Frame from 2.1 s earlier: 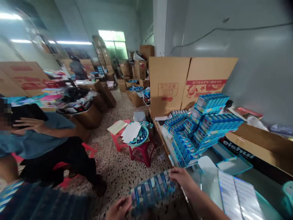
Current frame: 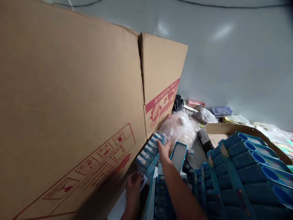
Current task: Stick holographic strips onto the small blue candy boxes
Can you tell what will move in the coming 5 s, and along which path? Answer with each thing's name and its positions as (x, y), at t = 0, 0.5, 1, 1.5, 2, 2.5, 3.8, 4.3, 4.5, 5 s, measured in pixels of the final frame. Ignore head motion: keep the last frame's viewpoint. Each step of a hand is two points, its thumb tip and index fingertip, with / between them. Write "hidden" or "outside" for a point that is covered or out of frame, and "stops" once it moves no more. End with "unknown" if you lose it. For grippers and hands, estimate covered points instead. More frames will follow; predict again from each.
left hand: (139, 173)/(136, 172) (138, 206)/(134, 204) (154, 219)/(148, 205) (158, 219)/(154, 211) outside/(152, 215) outside/(153, 199) unknown

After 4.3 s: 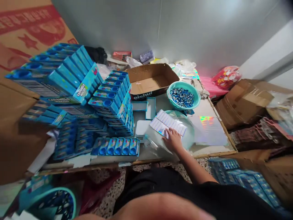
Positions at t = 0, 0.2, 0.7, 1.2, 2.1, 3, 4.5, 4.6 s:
holographic sticker sheet with white backing: (168, 125) (170, 125) (177, 123) (180, 144) (174, 152) (172, 155) (180, 126) (178, 127)
holographic strip: hidden hidden hidden hidden hidden hidden (139, 159) (133, 158)
right hand: (165, 137)/(166, 130) (168, 137)/(166, 133) (191, 127)/(182, 130) (193, 139)/(188, 133) (188, 159)/(178, 155) (178, 157)/(168, 155) (191, 120)/(191, 120) (191, 123)/(199, 120)

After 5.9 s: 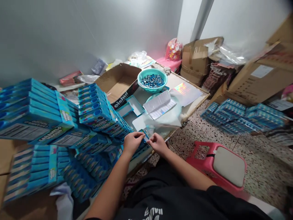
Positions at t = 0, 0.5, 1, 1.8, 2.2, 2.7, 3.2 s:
holographic sticker sheet with white backing: (159, 105) (159, 105) (158, 104) (144, 106) (135, 110) (143, 108) (144, 105)
left hand: (144, 134)/(144, 135) (142, 132)/(142, 129) (135, 131)/(135, 128) (143, 117)/(143, 116) (136, 127)/(124, 121) (141, 124)/(128, 115) (134, 125)/(129, 124)
right hand: (147, 141)/(152, 141) (153, 139)/(158, 141) (155, 104)/(149, 98) (149, 98)/(146, 92) (143, 110)/(143, 108) (147, 110)/(143, 116) (147, 111)/(140, 115)

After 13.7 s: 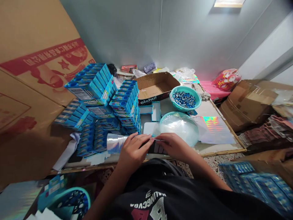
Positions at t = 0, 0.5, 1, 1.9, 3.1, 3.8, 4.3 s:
holographic sticker sheet with white backing: (137, 144) (146, 139) (180, 124) (176, 132) stops
holographic strip: hidden (150, 152) (111, 154) (126, 150) (136, 149) stops
left hand: (147, 145)/(155, 141) (149, 159)/(150, 160) (118, 153)/(112, 149) (119, 148)/(127, 146) (137, 151)/(137, 154) (128, 152)/(133, 155) (134, 155)/(137, 158)
right hand: (158, 142)/(151, 143) (166, 137)/(163, 136) (187, 132)/(189, 128) (132, 152)/(128, 154) (135, 144)/(138, 142) (134, 139)/(136, 142) (132, 141)/(134, 143)

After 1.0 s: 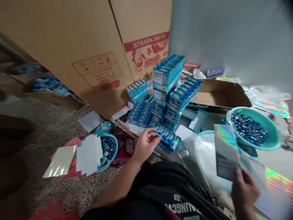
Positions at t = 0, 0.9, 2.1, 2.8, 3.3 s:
holographic sticker sheet with white backing: (227, 153) (228, 160) stops
holographic strip: (155, 134) (165, 138) (171, 144) (170, 140) (170, 141)
left hand: (161, 137)/(156, 131) (165, 134)/(167, 136) (171, 146)/(168, 148) (164, 142)/(165, 146) (166, 147)/(166, 151)
right hand: (236, 168)/(239, 166) (167, 143)/(163, 142) (174, 139)/(175, 139) (175, 135)/(174, 138) (173, 135)/(171, 138)

